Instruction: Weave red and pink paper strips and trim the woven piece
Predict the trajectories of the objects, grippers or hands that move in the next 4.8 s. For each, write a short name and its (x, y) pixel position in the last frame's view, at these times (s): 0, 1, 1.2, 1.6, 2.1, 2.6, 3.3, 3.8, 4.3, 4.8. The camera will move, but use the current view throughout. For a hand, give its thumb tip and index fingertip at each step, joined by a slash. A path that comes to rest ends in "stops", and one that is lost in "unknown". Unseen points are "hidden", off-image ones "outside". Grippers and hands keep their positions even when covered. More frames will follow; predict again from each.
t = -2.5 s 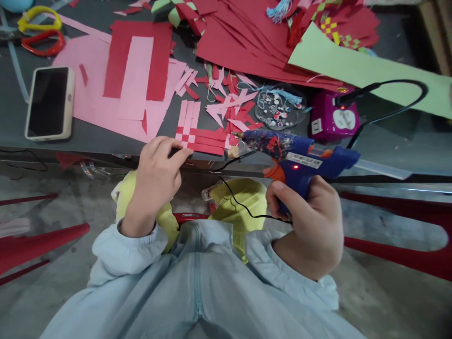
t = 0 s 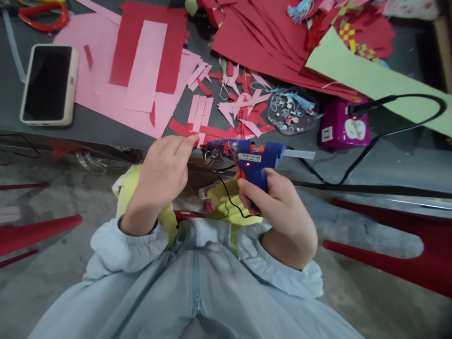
blue hot glue gun: (251, 157) (277, 164) (286, 173) (287, 182) (283, 183) (284, 183) (287, 185) (287, 185) (283, 185) (283, 184)
black glue gun power cord: (230, 198) (234, 204) (238, 206) (241, 209) (241, 208) (242, 208) (245, 208) (247, 208) (249, 207) (250, 206)
left hand: (182, 161)/(198, 140) (179, 160)/(205, 122) (179, 159)/(201, 124) (183, 159)/(198, 149) (187, 157)/(201, 150) (185, 157)/(197, 146) (182, 155)/(198, 139) (167, 147)/(187, 132) (185, 145)/(199, 132) (187, 149)/(206, 137)
right hand: (235, 180)/(243, 196) (253, 188)/(257, 197) (266, 198)/(277, 219) (269, 204)/(284, 227) (265, 205)/(279, 222) (265, 205)/(278, 220) (270, 207)/(282, 222) (271, 208)/(282, 222) (269, 205)/(282, 219) (270, 205)/(280, 217)

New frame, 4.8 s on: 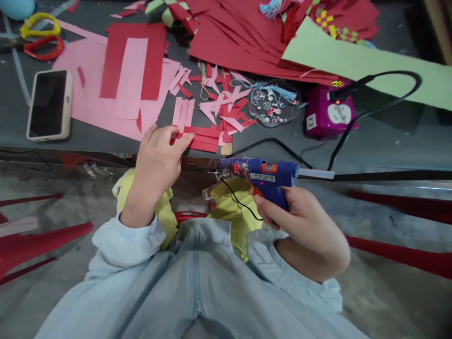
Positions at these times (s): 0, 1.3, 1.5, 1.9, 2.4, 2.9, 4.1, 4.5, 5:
blue hot glue gun: (266, 177) (232, 137) (230, 137) (230, 135) (230, 132) (229, 135) (288, 146) (292, 150) (291, 150)
black glue gun power cord: (237, 201) (219, 191) (217, 190) (217, 191) (217, 192) (218, 192) (232, 196) (235, 199) (236, 200)
left hand: (173, 151)/(191, 138) (174, 152)/(185, 128) (175, 152)/(187, 128) (175, 152)/(186, 129) (174, 153)/(184, 128) (175, 152)/(187, 127) (173, 152)/(188, 132) (175, 150)/(189, 132) (175, 149)/(186, 129)
right hand: (254, 198)/(266, 210) (222, 162)/(230, 176) (219, 161)/(231, 178) (219, 160)/(232, 182) (219, 158)/(229, 173) (218, 160)/(230, 177) (263, 171)/(269, 181) (267, 175)/(272, 183) (266, 175)/(273, 190)

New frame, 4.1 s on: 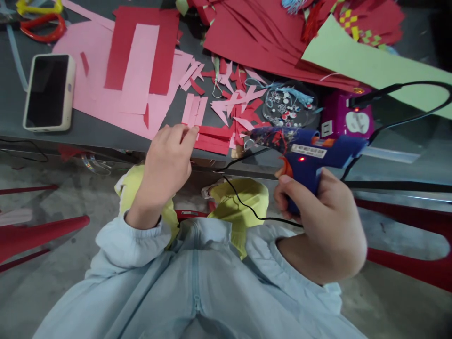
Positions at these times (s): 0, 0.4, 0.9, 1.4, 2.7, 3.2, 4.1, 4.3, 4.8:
blue hot glue gun: (307, 153) (310, 156) (309, 156) (309, 157) (305, 157) (306, 158) (319, 166) stops
woven red and pink paper piece: (200, 131) (201, 132) (201, 131) (201, 131) (201, 131) (200, 132) (198, 131) (198, 131) (183, 120)
black glue gun power cord: (241, 201) (244, 203) (245, 204) (245, 204) (244, 204) (245, 204) (254, 211) stops
left hand: (181, 151)/(197, 130) (183, 149)/(198, 130) (183, 148)/(195, 127) (184, 148)/(200, 130) (184, 148)/(200, 130) (180, 150)/(191, 128) (193, 145)/(187, 116) (190, 136)/(178, 110) (169, 114)/(149, 87)
right hand: (276, 176)/(281, 187) (280, 181)/(284, 190) (279, 181)/(286, 197) (279, 182)/(284, 194) (277, 181)/(280, 189) (277, 183)/(282, 194) (289, 190)/(291, 198) stops

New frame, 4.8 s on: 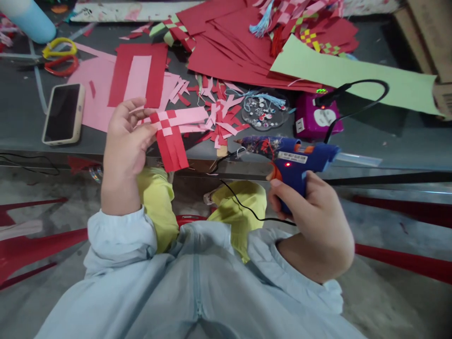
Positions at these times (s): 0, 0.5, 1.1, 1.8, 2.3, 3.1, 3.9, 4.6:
blue hot glue gun: (291, 157) (306, 165) (305, 168) (280, 155) (272, 152) (218, 127) (214, 125) (212, 125)
woven red and pink paper piece: (172, 128) (149, 117) (175, 124) (181, 128) stops
black glue gun power cord: (240, 204) (248, 215) (246, 216) (235, 202) (231, 199) (211, 185) stops
left hand: (159, 124)/(143, 104) (138, 118)/(97, 68) (164, 114)/(159, 93) (172, 145)/(188, 135) (172, 146)/(188, 133) (172, 145)/(180, 122) stops
right hand: (269, 181)/(274, 188) (279, 190)/(286, 198) (278, 190)/(283, 196) (256, 177)/(260, 183) (250, 174)/(256, 182) (210, 151)/(218, 158) (207, 149)/(216, 161) (205, 148)/(216, 158)

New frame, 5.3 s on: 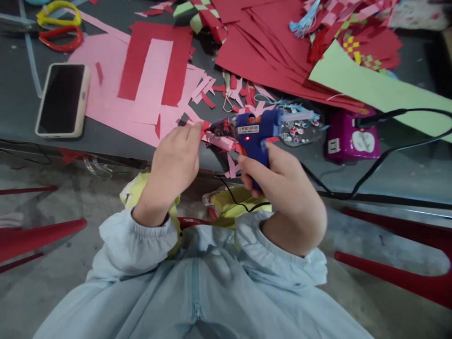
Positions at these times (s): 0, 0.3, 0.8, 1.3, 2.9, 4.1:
blue hot glue gun: (249, 132) (307, 131) (319, 137) (317, 140) outside (381, 157)
woven red and pink paper piece: (206, 133) (206, 133) (205, 131) (204, 131) (197, 120) (198, 119)
black glue gun power cord: (234, 202) (243, 210) (247, 212) (248, 211) (296, 227) (273, 206)
left hand: (190, 148)/(204, 125) (188, 146)/(199, 103) (191, 148)/(202, 133) (191, 148)/(201, 133) (195, 136)/(202, 123) (198, 134)/(201, 119)
right hand: (238, 159)/(248, 168) (275, 161)/(281, 170) (285, 166)/(285, 166) (284, 167)/(288, 174) outside (405, 179)/(416, 181)

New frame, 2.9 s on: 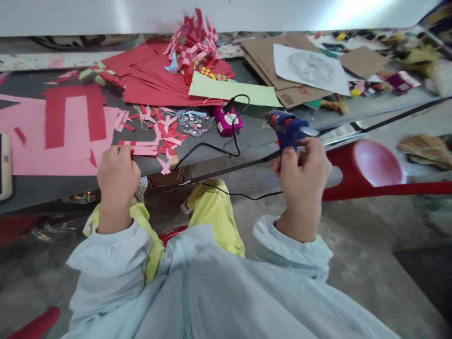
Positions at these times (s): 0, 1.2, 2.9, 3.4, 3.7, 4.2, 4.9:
blue hot glue gun: (287, 129) (254, 130) (268, 128) stops
black glue gun power cord: (230, 193) (220, 188) (214, 192) (183, 188) (183, 187) (183, 183) (184, 181)
left hand: (130, 160)/(134, 150) (131, 158)/(132, 147) (126, 161)/(132, 147) (162, 189)/(164, 183) (173, 186)/(171, 182) (176, 189)/(174, 191) (178, 195)/(176, 198)
right hand: (285, 151)/(289, 147) (265, 137)/(272, 136) (248, 165)/(249, 166) (192, 184)/(193, 184) (191, 185)/(187, 179) (187, 183)/(184, 181) (189, 179)/(187, 176)

